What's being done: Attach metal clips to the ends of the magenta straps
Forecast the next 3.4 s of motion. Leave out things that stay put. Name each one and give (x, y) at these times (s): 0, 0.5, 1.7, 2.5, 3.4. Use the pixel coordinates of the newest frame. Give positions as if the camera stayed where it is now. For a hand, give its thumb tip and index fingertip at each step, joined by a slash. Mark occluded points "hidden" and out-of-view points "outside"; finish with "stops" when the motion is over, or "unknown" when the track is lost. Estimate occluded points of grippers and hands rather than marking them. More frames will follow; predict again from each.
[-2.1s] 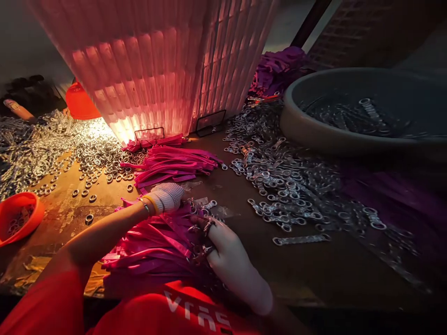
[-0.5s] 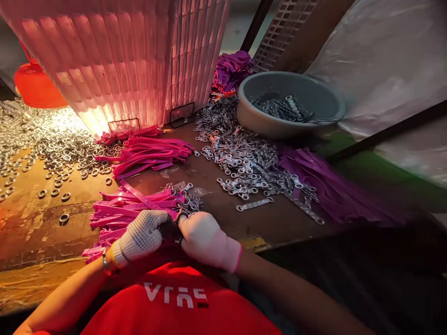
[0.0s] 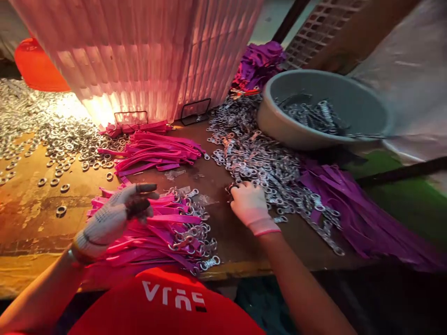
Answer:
handful of metal clips: (233, 190) (187, 227) (187, 218) (193, 206) (168, 234)
right hand: (235, 198)/(232, 195) (182, 213)/(174, 199) (181, 212)/(178, 217) (182, 202)/(171, 198) (174, 237)/(158, 231)

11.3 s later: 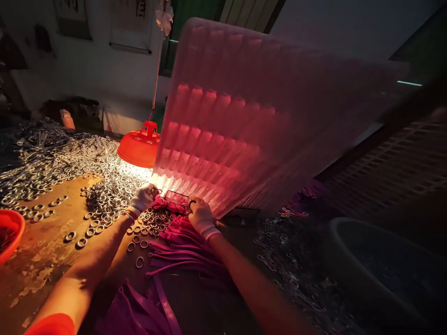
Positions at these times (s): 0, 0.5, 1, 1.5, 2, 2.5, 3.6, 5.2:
translucent pink ribbed plastic tray: (234, 116) (222, 121) (220, 128) (221, 126) (213, 121) (214, 119) (220, 129) (225, 122)
black wire stand: (177, 200) (176, 200) (179, 200) (178, 198) (174, 196) (174, 197) (179, 199) (190, 201)
handful of metal rings: (152, 192) (154, 191) (156, 190) (154, 188) (150, 187) (151, 189) hidden (182, 195)

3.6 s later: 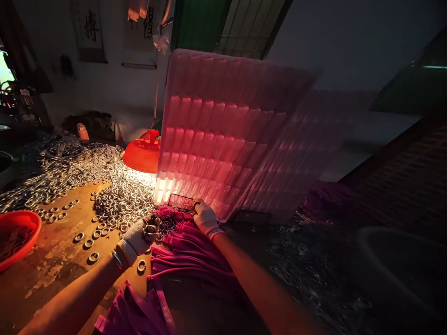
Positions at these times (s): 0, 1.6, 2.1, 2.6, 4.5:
translucent pink ribbed plastic tray: (220, 133) (224, 126) (221, 123) (223, 123) (234, 134)
black wire stand: (182, 203) (191, 204) (189, 205) (184, 204) (185, 202)
handful of metal rings: hidden (185, 199) (187, 194) hidden outside
right hand: (198, 211)/(191, 207) (191, 219)/(192, 216) (194, 213)/(191, 210) (197, 215)/(194, 210) outside/(179, 324)

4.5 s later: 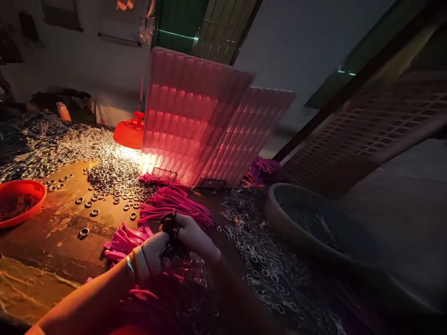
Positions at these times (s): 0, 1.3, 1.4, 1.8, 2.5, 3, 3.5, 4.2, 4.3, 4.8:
handful of metal rings: (170, 249) (169, 242) (166, 239) (181, 243) (191, 253) (186, 256) (165, 230) (179, 236) (185, 236) (187, 250)
magenta strap: hidden hidden hidden hidden hidden hidden (194, 205) (203, 204) (200, 206) (191, 218)
left hand: (180, 237)/(182, 245) (182, 233)/(183, 233) (179, 231)/(180, 229) (189, 233)/(187, 235) (205, 245)/(197, 250) (199, 245)/(193, 250) (167, 221)/(169, 219) (191, 227)/(190, 234) (197, 232)/(197, 233) (196, 246)/(201, 236)
right hand: (171, 229)/(161, 224) (183, 252)/(173, 237) (185, 248)/(175, 232) (201, 239)/(189, 227) (214, 254)/(203, 243) (196, 260)/(195, 263) (214, 230)/(208, 225) (223, 214)/(215, 220) (217, 222)/(206, 225) (192, 249)/(187, 248)

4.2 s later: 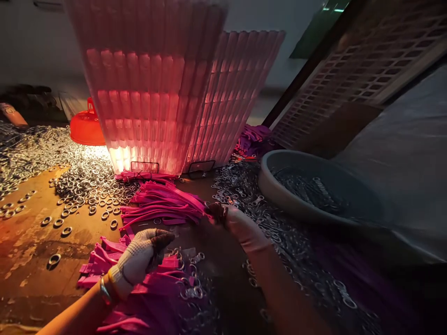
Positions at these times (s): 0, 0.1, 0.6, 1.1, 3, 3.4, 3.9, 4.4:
handful of metal rings: (158, 251) (164, 250) (166, 272) (155, 286) (152, 280) (166, 281) (164, 297) (174, 298)
magenta strap: (187, 198) (183, 203) (168, 227) (172, 249) hidden hidden hidden hidden
metal clip: hidden hidden hidden hidden hidden (224, 215) (188, 296) (190, 289)
left hand: (171, 236)/(172, 243) (177, 243)/(179, 242) (176, 264)/(181, 249) (172, 267)/(168, 283) (169, 256)/(176, 259) (174, 252)/(188, 263) (181, 268)/(182, 280) (185, 292)/(186, 298)
right hand: (210, 206)/(203, 214) (203, 219)/(192, 224) (173, 266)/(168, 265) (193, 290)/(179, 283) (221, 242)/(218, 238) (229, 219)/(226, 218) (195, 289)/(177, 276) (201, 301)/(180, 267)

